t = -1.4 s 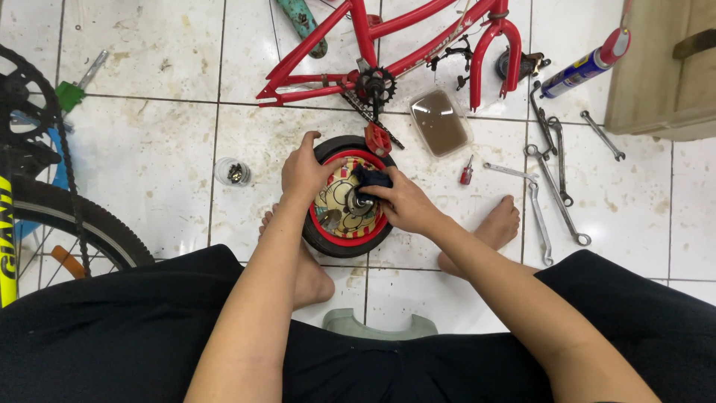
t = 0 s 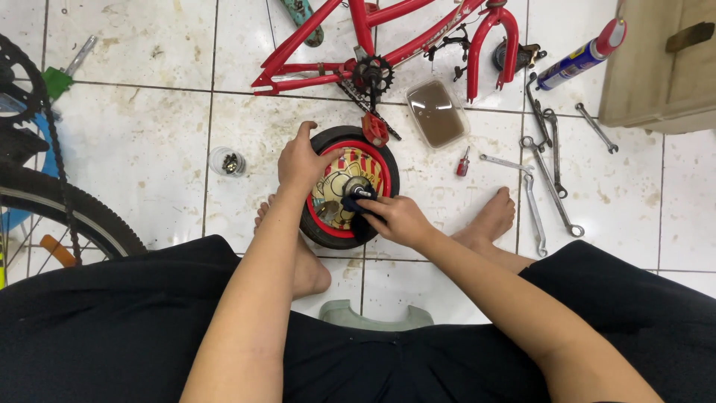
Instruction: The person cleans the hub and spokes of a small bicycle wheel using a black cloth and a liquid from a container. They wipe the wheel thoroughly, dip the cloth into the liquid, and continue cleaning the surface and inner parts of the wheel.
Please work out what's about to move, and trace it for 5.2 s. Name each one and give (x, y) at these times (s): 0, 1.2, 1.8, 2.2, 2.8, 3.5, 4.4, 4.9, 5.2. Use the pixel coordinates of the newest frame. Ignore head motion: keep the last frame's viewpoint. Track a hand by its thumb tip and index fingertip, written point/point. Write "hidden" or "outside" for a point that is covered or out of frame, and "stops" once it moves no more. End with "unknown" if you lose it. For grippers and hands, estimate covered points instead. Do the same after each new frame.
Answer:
black cloth: (360, 217) (359, 185) (377, 190) (354, 219) (375, 201) (397, 160) (384, 213) (395, 201) (364, 179)
left hand: (343, 152)/(316, 128) (345, 155)/(329, 133) (345, 154)/(327, 132) (346, 153)/(328, 131) (345, 153)/(328, 132) (346, 154)/(327, 132) (345, 157)/(330, 136) (346, 158)/(331, 139) (345, 160)/(329, 143)
right hand: (368, 215)/(359, 204) (378, 193)/(359, 194) (381, 206)/(372, 194) (358, 230)/(350, 215) (394, 196)/(383, 197) (406, 136)/(398, 141) (385, 207)/(376, 206) (394, 181)/(387, 180) (369, 189)/(382, 192)

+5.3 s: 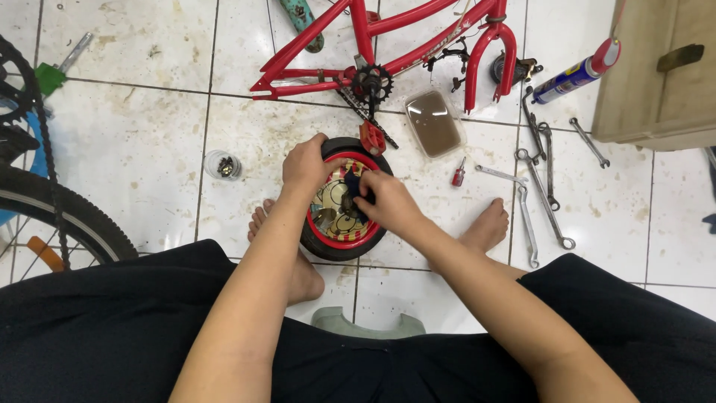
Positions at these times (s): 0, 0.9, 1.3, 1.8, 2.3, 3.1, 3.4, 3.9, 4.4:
black cloth: (356, 186) (355, 200) (378, 212) (360, 200) (385, 221) (354, 200) (351, 205) (378, 187) (352, 197)
right hand: (359, 202)/(366, 195) (365, 217)/(356, 198) (376, 216)/(372, 206) (360, 217)/(352, 203) (373, 220)/(371, 208) (356, 196)/(354, 199) (357, 214)/(356, 212) (379, 183)/(376, 187) (354, 208)/(356, 210)

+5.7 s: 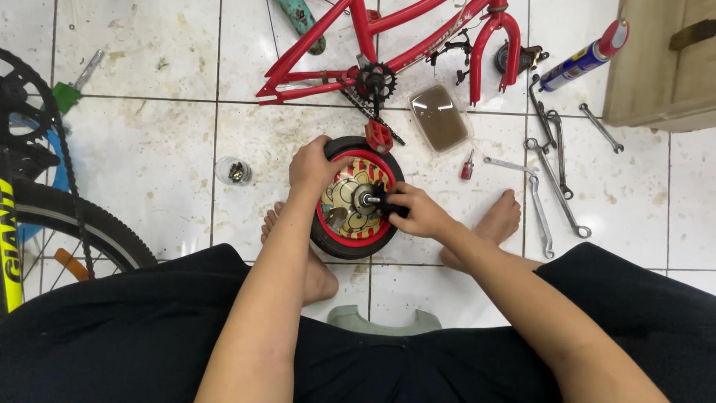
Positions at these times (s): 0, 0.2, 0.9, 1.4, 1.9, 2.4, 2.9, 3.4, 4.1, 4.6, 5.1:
small red-rimmed wheel with sprocket hub: (357, 198) (357, 198) (351, 204) (353, 205) (356, 198) (359, 208) (364, 199) (376, 183) (359, 180) (340, 174) (339, 184)
black cloth: (389, 203) (393, 184) (383, 172) (368, 163) (389, 239) (421, 228) (413, 218) (428, 171) (380, 182) (408, 222) (410, 249)
left hand: (351, 162)/(331, 148) (352, 162)/(333, 148) (346, 147)/(333, 145) (353, 159)/(333, 144) (349, 156)/(325, 148) (355, 179)/(329, 155) (374, 183)/(363, 132) (408, 150)/(365, 110) (384, 141)/(350, 109) (348, 149)/(322, 131) (335, 168)/(327, 142)
right hand: (389, 214)/(381, 203) (397, 193)/(396, 173) (387, 198)/(374, 190) (377, 183)/(360, 167) (387, 249)/(379, 242) (394, 191)/(395, 202) (410, 213)/(418, 198) (422, 176)/(426, 152) (369, 191)/(365, 176) (413, 227)/(403, 211) (398, 177)/(393, 181)

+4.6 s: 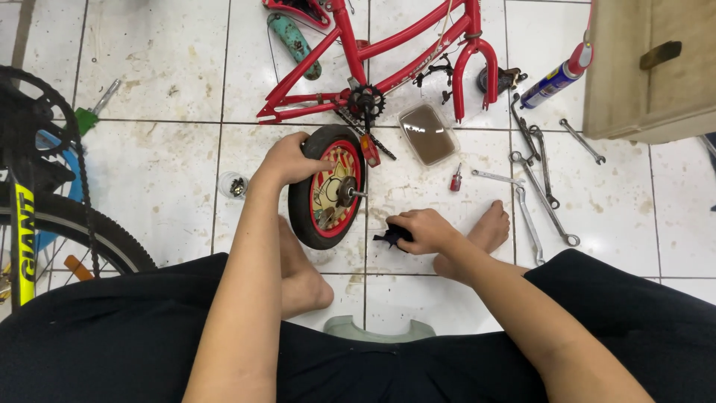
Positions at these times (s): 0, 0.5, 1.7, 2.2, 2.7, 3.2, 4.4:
small red-rimmed wheel with sprocket hub: (329, 187) (327, 196) (399, 128) (382, 87) (348, 98) (300, 71) (233, 41)
black cloth: (395, 233) (397, 258) stops
left hand: (336, 163)/(313, 148) (323, 180)/(317, 158) (392, 127)/(342, 79) (380, 75)/(324, 5) (337, 55)/outside (262, 30)/(252, 13) (210, 51)/(206, 83)
right hand: (401, 239)/(392, 223) (386, 190)/(383, 196) (438, 109)/(450, 111) (474, 58)/(429, 69) (406, 76)/(370, 95) (375, 65)/(362, 70) (394, 69)/(379, 70)

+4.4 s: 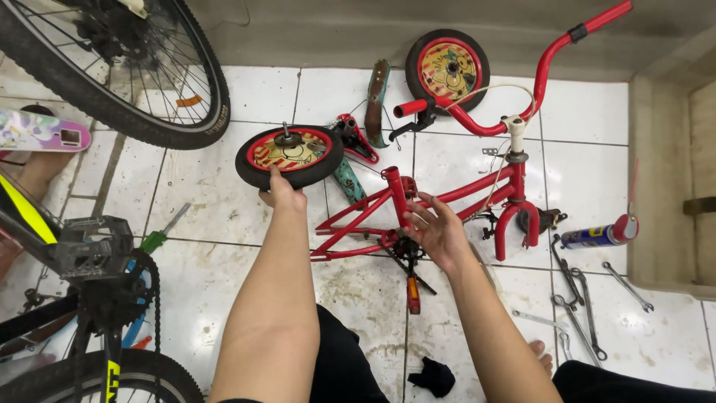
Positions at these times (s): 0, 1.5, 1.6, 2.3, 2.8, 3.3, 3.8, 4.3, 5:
small red-rimmed wheel with sprocket hub: (290, 154) (317, 143) (318, 141) (321, 164) stops
left hand: (270, 163)/(261, 186) (311, 160)/(301, 176) (319, 165)/(304, 179) (401, 289)/(395, 287) (376, 318)/(380, 272) (400, 322)/(381, 274) (401, 315)/(378, 284) (360, 320)/(375, 293) (403, 312)/(380, 283)
right hand: (435, 196)/(420, 193) (423, 216)/(412, 211) (425, 217)/(414, 212) (452, 200)/(445, 196) (445, 199)/(439, 187) (435, 143)/(439, 138) (430, 132)/(433, 142) (450, 118)/(441, 128) (451, 107)/(446, 119)

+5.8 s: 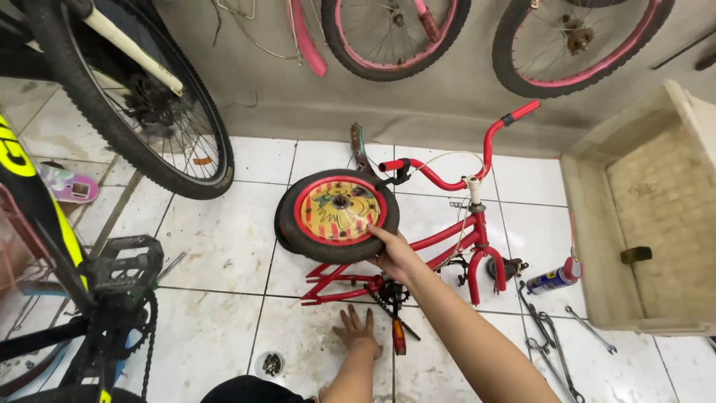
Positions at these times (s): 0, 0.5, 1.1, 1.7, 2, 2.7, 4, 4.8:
small red-rimmed wheel with cartoon disc: (339, 215) (388, 325) (389, 383) (374, 381) outside (353, 378) (343, 341) (346, 338)
black cloth: (408, 400) (408, 400) (411, 394) (413, 389) (444, 345) (481, 314) (433, 286) (433, 285)
left hand: (372, 352)/(367, 310) (381, 332)/(363, 322) (354, 313)/(348, 316) (346, 322)/(333, 318) (357, 338)/(340, 331) (333, 339)/(321, 342) (319, 322)/(307, 323) (321, 320)/(307, 320)
right hand: (371, 227)/(368, 225) (424, 309)/(420, 287) (425, 362)/(421, 343) (418, 385)/(415, 367) (436, 332)/(434, 327) (470, 305)/(457, 296) (433, 302)/(433, 273) (424, 293)/(432, 283)

